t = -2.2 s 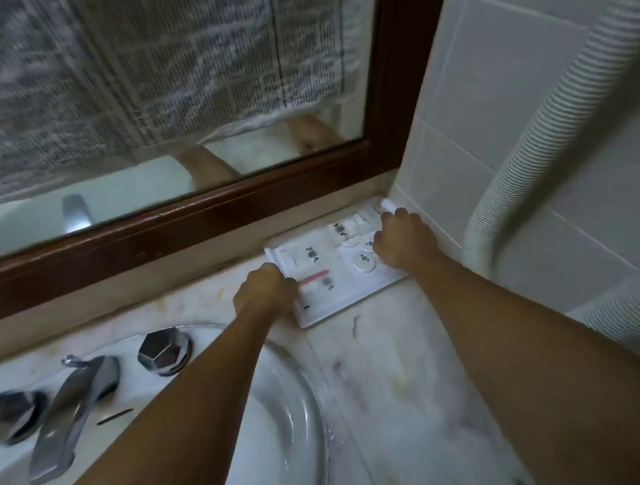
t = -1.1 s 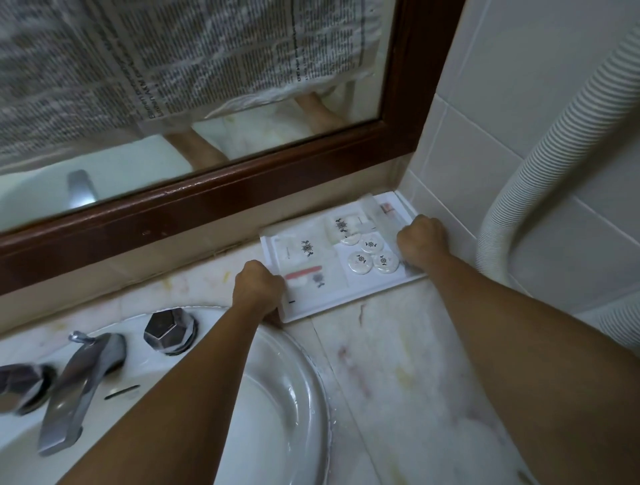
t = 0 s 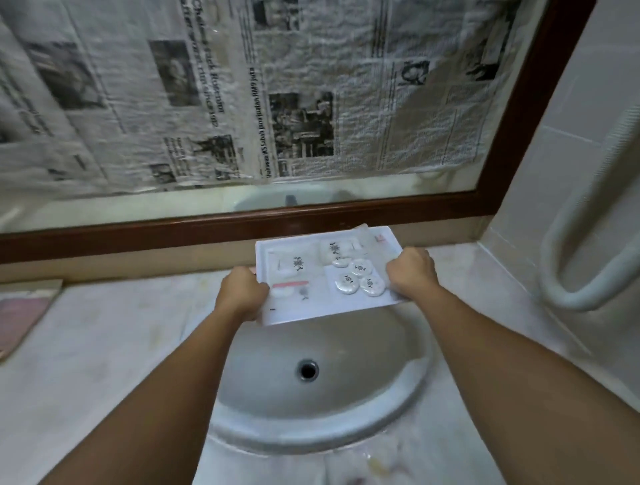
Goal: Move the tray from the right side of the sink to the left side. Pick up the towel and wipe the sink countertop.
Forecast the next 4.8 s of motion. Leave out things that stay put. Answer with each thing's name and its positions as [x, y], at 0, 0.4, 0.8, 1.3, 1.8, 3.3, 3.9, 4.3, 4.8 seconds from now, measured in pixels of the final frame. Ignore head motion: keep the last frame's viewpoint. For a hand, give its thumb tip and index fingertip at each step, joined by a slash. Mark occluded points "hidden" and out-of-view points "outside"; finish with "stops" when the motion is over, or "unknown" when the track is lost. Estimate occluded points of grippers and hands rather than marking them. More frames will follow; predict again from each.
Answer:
white tray with toiletries: [328, 274] [176, 320] [113, 328] [101, 336] stops
pink towel: [16, 320] [16, 320] [16, 320] [16, 320] [16, 320] [16, 320] [13, 317] [5, 311] [6, 313]
left hand: [257, 287]/[256, 295] [75, 356]/[70, 362] [14, 369]/[8, 377] [13, 375]/[7, 382] [23, 378]/[14, 389] outside outside outside outside
right hand: [402, 264]/[403, 263] [260, 295]/[265, 293] [191, 300]/[196, 295] [169, 307]/[174, 305] [168, 312]/[170, 308] outside outside outside outside

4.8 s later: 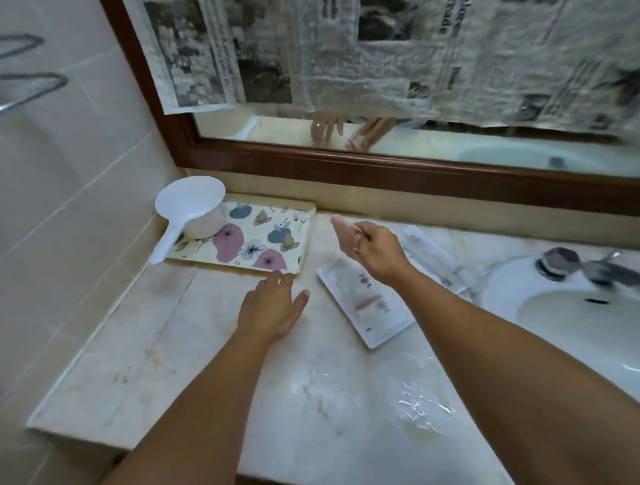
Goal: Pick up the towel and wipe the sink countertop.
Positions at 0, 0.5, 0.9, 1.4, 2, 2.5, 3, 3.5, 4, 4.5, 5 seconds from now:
pink towel: [347, 236] [536, 338] [551, 461] [484, 464] [472, 388] [563, 474] outside outside outside outside outside
left hand: [305, 291]/[288, 278] [486, 387]/[450, 359] [492, 472]/[447, 434] outside/[386, 434] outside/[377, 433] outside/[485, 434] outside/[554, 454] outside outside outside outside
right hand: [354, 228]/[347, 233] [575, 350]/[548, 339] outside/[538, 480] outside/[458, 452] [463, 400]/[441, 366] outside/[536, 455] outside outside outside outside outside

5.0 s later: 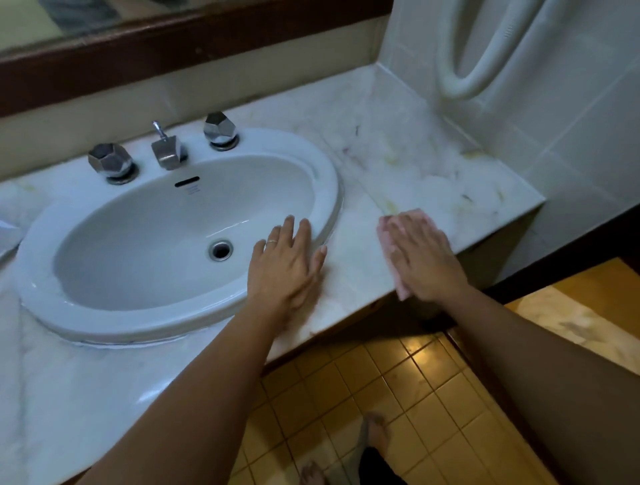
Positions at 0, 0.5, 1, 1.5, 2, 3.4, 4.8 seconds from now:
pink towel: [405, 245] [414, 198] [375, 202] [389, 201] [406, 191] [414, 137] [378, 81]
left hand: [319, 246]/[303, 224] [329, 219]/[315, 196] [344, 182]/[330, 159] [347, 179]/[330, 157] [353, 175]/[327, 156] [336, 141]/[304, 129] [310, 114]/[280, 107]
right hand: [398, 246]/[393, 220] [398, 199]/[401, 173] [365, 210]/[360, 191] [384, 209]/[374, 189] [400, 201]/[387, 179] [411, 150]/[395, 135] [358, 94]/[369, 68]

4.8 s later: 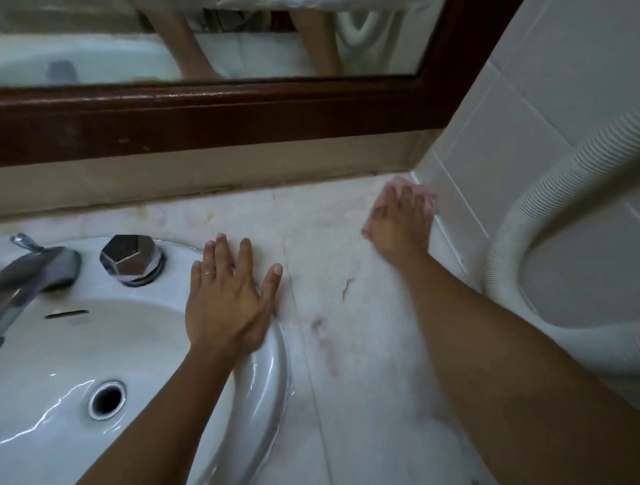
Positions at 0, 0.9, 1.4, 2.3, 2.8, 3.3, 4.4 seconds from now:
pink towel: [403, 208] [324, 242] [237, 206] [164, 219] [161, 224] [75, 204] [96, 217]
left hand: [273, 268]/[240, 234] [237, 302]/[201, 267] [214, 311]/[177, 278] [217, 313]/[176, 279] [184, 302]/[153, 272] outside outside/[1, 272]
right hand: [370, 218]/[395, 186] [328, 260]/[332, 238] [253, 223]/[222, 194] [188, 234]/[161, 223] [189, 237]/[166, 234] [103, 213]/[79, 202] [71, 207]/[78, 217]

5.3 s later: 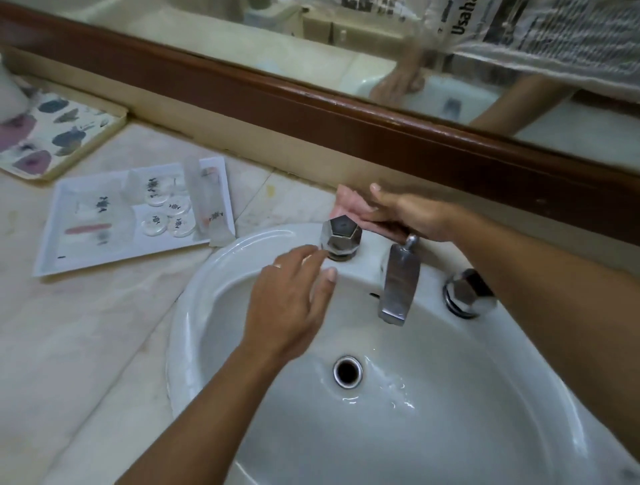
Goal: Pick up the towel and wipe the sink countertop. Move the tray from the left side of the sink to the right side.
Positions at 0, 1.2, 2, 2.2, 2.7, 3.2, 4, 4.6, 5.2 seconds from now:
white tray with toiletries: [138, 214] [138, 214] [138, 214] [138, 214] [138, 214] [138, 214] [142, 215] [126, 202] [289, 245]
pink towel: [358, 211] [303, 192] [296, 189] [300, 201] [291, 194] [315, 198] stops
left hand: [329, 269]/[322, 255] [270, 284]/[267, 251] [270, 285]/[267, 249] [270, 285]/[267, 249] [248, 299]/[251, 261] [73, 270]/[77, 258] [64, 212]/[59, 221] [44, 185]/[39, 194] [181, 191]/[170, 185]
right hand: [366, 187]/[358, 225] [251, 179]/[273, 177] [251, 171]/[272, 182] [270, 184]/[287, 197] [275, 210]/[280, 200] [220, 218]/[232, 228] [200, 186]/[224, 193] [172, 172]/[210, 187] [407, 255]/[433, 253]

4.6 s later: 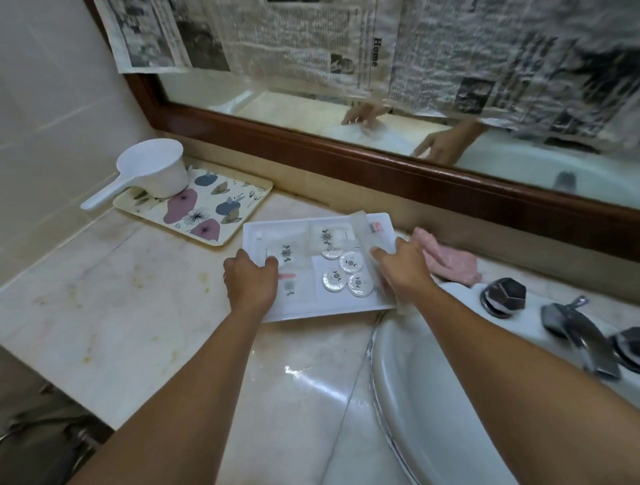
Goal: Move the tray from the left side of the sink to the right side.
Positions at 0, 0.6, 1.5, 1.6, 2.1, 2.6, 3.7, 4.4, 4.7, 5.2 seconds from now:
white tray with toiletries: [320, 267] [555, 320] outside outside outside outside outside outside outside outside
left hand: [268, 256]/[252, 261] [482, 278]/[442, 267] outside outside outside outside outside outside outside outside
right hand: [373, 244]/[384, 253] outside outside outside outside outside outside outside outside outside

